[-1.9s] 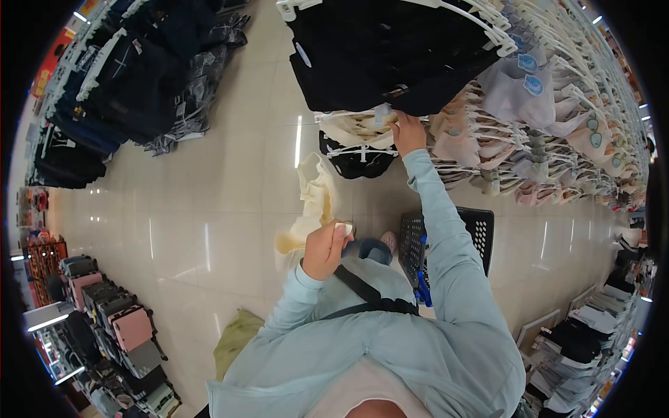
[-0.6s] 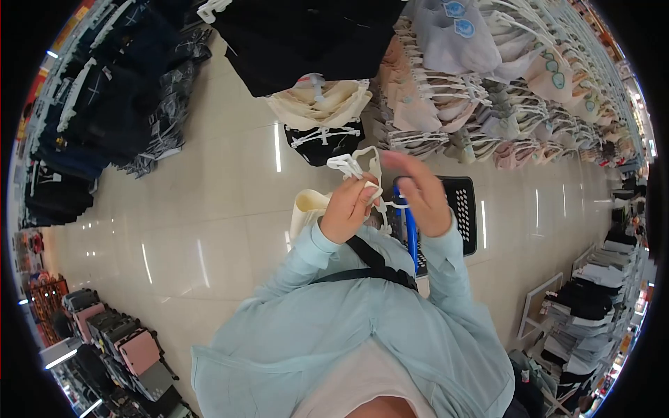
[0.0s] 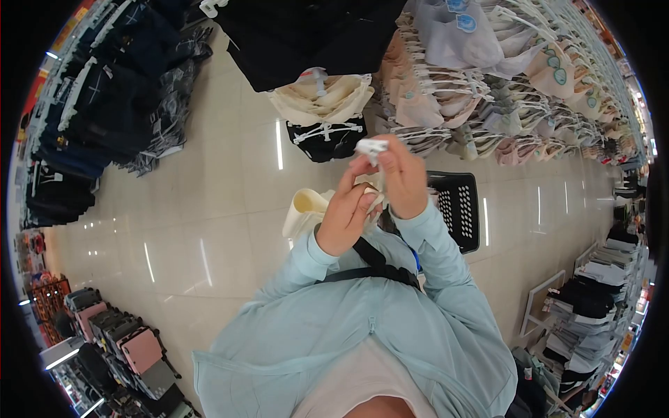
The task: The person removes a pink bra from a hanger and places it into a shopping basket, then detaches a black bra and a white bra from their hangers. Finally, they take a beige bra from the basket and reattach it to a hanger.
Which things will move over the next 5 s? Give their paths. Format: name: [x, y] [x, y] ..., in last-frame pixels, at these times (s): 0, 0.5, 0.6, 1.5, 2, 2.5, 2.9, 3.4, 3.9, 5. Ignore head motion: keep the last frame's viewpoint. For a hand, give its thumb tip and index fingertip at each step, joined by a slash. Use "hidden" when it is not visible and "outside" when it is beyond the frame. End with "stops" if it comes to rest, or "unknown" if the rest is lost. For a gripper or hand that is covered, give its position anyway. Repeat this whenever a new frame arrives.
cream bra: [314, 212] [299, 212] [299, 212] [298, 202] [298, 203] [301, 205] [300, 208] [294, 203] [327, 180] [340, 198]
white plastic clip hanger: [376, 167] [403, 190] [403, 189] [406, 194] [406, 195] [406, 196] [403, 196] [397, 188] [388, 189] [297, 168]
left hand: [368, 191]/[377, 188] [355, 184]/[360, 193] [355, 184]/[360, 191] [374, 200]/[363, 171] [375, 193]/[373, 156] [379, 190]/[375, 156] [376, 189]/[374, 155] [363, 177]/[358, 151] [312, 182]/[299, 160] [222, 205]/[222, 192]
right hand: [379, 152]/[367, 149] [381, 187]/[383, 179] [380, 185]/[383, 180] [382, 168]/[380, 183] [385, 166]/[376, 175] [385, 164]/[379, 176] [380, 166]/[373, 178] [399, 157]/[394, 149] [357, 161]/[356, 161] [395, 163]/[394, 144]

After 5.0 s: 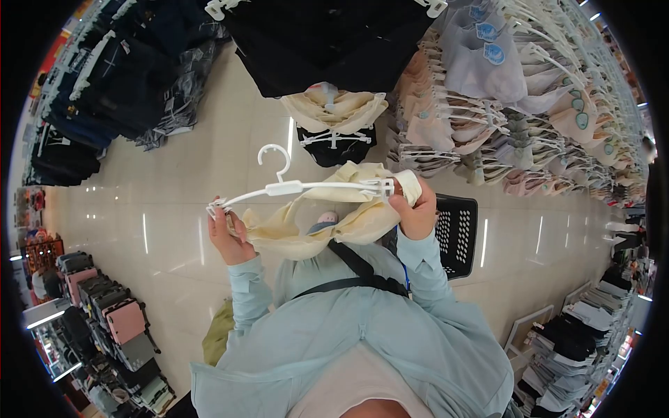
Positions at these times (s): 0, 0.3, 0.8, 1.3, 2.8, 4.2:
cream bra: [329, 225] [332, 216] [384, 208] [396, 208] [405, 200] [410, 198]
white plastic clip hanger: [291, 188] [290, 205] [322, 209] [332, 209] [350, 231] [351, 238]
left hand: [215, 211]/[217, 197] [246, 220]/[206, 210] [356, 210]/[361, 182] [374, 203]/[373, 196] [384, 215]/[376, 199] [377, 208]/[358, 181]
right hand: [389, 201]/[392, 178] [365, 218]/[371, 200] [380, 237]/[391, 215] [420, 226]/[407, 206] [392, 211]/[389, 199] [377, 215]/[385, 211]

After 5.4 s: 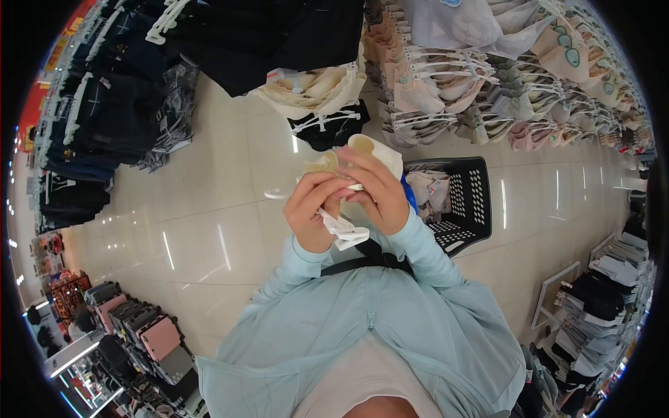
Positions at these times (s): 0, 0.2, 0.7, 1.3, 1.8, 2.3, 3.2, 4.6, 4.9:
cream bra: [366, 159] [373, 162] [390, 178] [385, 171] [394, 170] [394, 174] [383, 165] [334, 170] [338, 178]
white plastic clip hanger: [324, 217] [325, 212] [320, 203] [317, 198] [325, 187] [326, 187] [334, 191] [311, 185] [307, 173]
left hand: [344, 184]/[345, 179] [344, 180]/[343, 171] [335, 172]/[332, 165] [329, 176]/[326, 169] [347, 196]/[349, 170] [340, 190]/[341, 174] [344, 189]/[346, 178] [334, 186]/[312, 158] [248, 183]/[227, 161]
right hand: [349, 190]/[350, 161] [355, 186]/[351, 178] [379, 197]/[361, 188] [368, 193]/[360, 188] [369, 185]/[367, 177] [367, 193]/[361, 178] [364, 196]/[375, 181] [345, 184]/[334, 165] [375, 150]/[369, 141]

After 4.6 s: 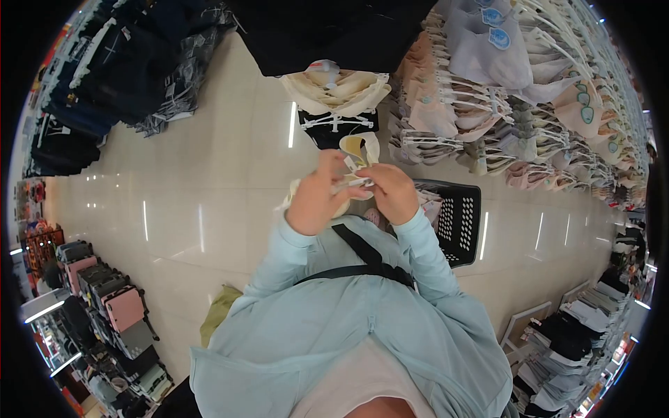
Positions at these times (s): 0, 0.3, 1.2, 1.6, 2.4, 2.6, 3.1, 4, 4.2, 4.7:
cream bra: [350, 172] [349, 181] [344, 163] [338, 130] [334, 114] [334, 114] [359, 106] stops
white plastic clip hanger: [343, 183] [331, 170] [352, 131] [343, 102] [335, 89] [335, 92] [357, 93] hidden hidden hidden
black shopping basket with blue handle: [439, 219] [439, 219] [439, 219] [439, 219] [439, 219] [439, 219] [439, 227] [466, 227] [474, 227] [479, 227]
left hand: [359, 189]/[342, 156] [269, 167]/[249, 139] [295, 158]/[289, 153] [296, 139]/[281, 137] [292, 115]/[280, 113] [291, 109]/[278, 103] [306, 181]/[302, 175] [466, 225]/[461, 222] [479, 225]/[473, 221] [480, 220]/[473, 205]
right hand: [366, 188]/[361, 167] [399, 162]/[395, 152] [418, 143]/[419, 133] [396, 110]/[396, 102] [383, 88]/[386, 77] [382, 87]/[389, 77] [414, 197]/[426, 189] [480, 259]/[465, 253] [481, 249]/[471, 247] [457, 223]/[454, 225]

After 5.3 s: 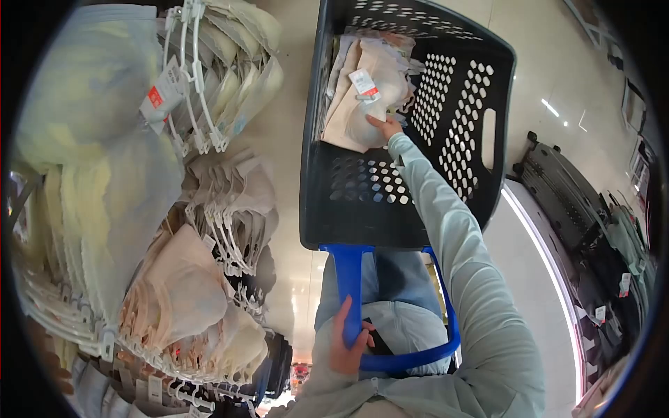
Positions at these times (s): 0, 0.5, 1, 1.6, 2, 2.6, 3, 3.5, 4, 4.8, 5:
beige-pink bra: [366, 96] [389, 140] [350, 189] [392, 216] [353, 242] [350, 265] [365, 251] [322, 244] [326, 248] [333, 255] [335, 255]
left hand: [367, 335]/[346, 300] [361, 312]/[330, 287] outside/[363, 400] outside outside outside outside outside outside outside outside
right hand: [366, 115]/[371, 116] [424, 269]/[452, 207] [467, 417]/outside outside outside outside outside outside outside outside outside

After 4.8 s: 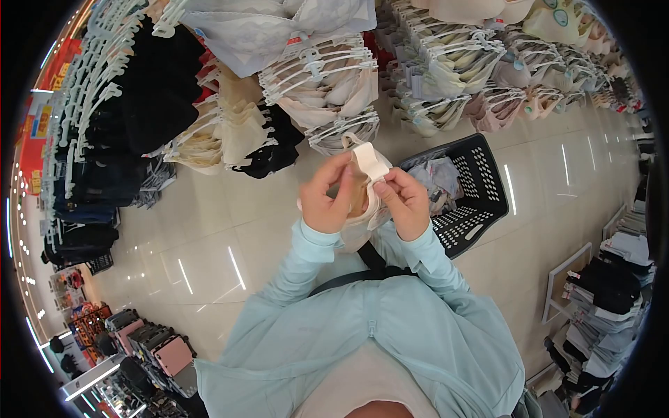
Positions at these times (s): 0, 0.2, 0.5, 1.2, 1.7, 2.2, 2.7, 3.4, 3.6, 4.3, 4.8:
beige-pink bra: [362, 193] [365, 193] [370, 188] [376, 184] [365, 188] [344, 177] [308, 188] [328, 189] [337, 188] [342, 199] [353, 198]
white plastic clip hanger: [319, 76] [319, 76] [319, 76] [319, 76] [319, 76] [319, 76] [319, 73] [354, 155] [368, 182] [354, 177] [405, 154]
left hand: [348, 172]/[352, 155] [354, 173]/[360, 154] [362, 180]/[369, 161] [369, 179]/[367, 164] [356, 180]/[358, 173] [350, 177]/[353, 164] [310, 183]/[318, 182] [319, 176]/[329, 172] [337, 178]/[343, 166] [364, 197]/[368, 187] [364, 197]/[369, 195]
right hand: [376, 187]/[373, 184] [377, 184]/[374, 178] [384, 178]/[389, 169] [379, 184]/[386, 172] [382, 177]/[381, 171] [356, 165]/[355, 159] [334, 92]/[338, 69] [379, 158]/[388, 153] [387, 194]/[394, 189] [357, 182]/[356, 157] [413, 155]/[398, 149]

